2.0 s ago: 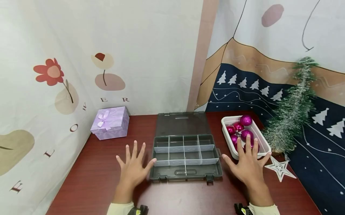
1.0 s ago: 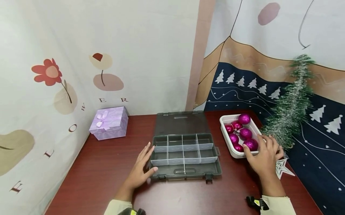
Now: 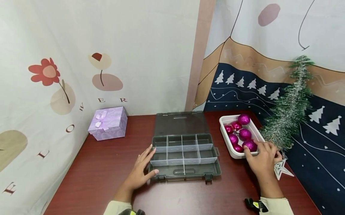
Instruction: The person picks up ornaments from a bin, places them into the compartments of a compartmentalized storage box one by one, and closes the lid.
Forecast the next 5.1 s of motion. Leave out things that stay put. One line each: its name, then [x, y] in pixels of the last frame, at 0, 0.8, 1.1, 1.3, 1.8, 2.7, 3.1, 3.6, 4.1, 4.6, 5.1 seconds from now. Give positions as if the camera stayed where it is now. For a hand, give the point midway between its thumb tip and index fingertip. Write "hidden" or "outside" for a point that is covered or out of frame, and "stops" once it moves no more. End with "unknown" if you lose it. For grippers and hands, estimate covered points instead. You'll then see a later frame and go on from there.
magenta glitter ball ornament: [249, 146] [250, 140] [247, 135] [242, 134] [234, 131] [208, 132] [199, 132] [187, 128] [176, 126] [166, 132] [162, 136]
right hand: [246, 144] [249, 137] [246, 132] [242, 129] [232, 127] [203, 133] [194, 132] [181, 129] [171, 127] [161, 132] [156, 136]

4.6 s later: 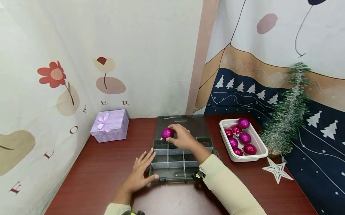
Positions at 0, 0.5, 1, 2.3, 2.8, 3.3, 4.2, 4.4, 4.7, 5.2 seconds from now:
magenta glitter ball ornament: [168, 134] [163, 138] [162, 142] [160, 146] stops
right hand: [162, 134] [157, 138] [155, 142] [157, 139] [169, 133] [186, 127] [218, 122] [223, 120] [230, 118] [236, 118]

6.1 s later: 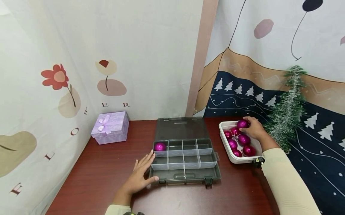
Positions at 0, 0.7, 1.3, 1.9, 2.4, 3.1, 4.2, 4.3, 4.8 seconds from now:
magenta glitter ball ornament: [243, 125] [242, 124] [232, 120] [216, 122] [201, 126] [185, 131] [176, 141] [175, 142] [176, 144]
right hand: [239, 124] [238, 123] [229, 117] [212, 121] [198, 125] [182, 130] [171, 140] [171, 141] [171, 143]

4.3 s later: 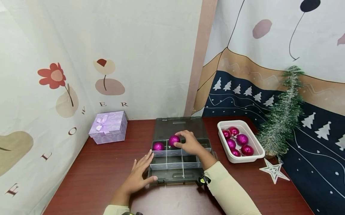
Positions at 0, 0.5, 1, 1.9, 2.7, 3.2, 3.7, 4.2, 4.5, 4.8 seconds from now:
right hand: [170, 140] [169, 143] [170, 144] [187, 132] [209, 130] [222, 131] [227, 138] [226, 141] stops

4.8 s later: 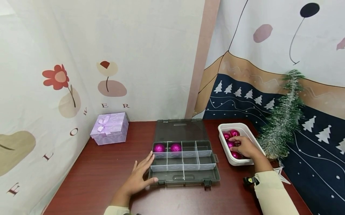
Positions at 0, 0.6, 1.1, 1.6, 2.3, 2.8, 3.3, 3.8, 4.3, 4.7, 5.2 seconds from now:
magenta glitter ball ornament: [231, 145] [233, 142] [237, 137] [235, 133] [225, 132] [216, 133] [205, 135] [197, 137] [191, 140] [190, 142] [190, 145]
right hand: [225, 146] [229, 140] [233, 134] [233, 130] [223, 132] [213, 131] [202, 134] [193, 137] [188, 140] [186, 142] [186, 145]

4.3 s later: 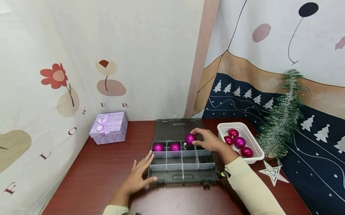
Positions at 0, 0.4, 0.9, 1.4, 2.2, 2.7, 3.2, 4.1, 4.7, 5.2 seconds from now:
magenta glitter ball ornament: [190, 139] [189, 141] [189, 144] [189, 146] stops
right hand: [187, 139] [186, 141] [185, 144] [185, 146] [195, 139] [206, 137] [219, 136] [231, 139] [232, 140] [232, 142]

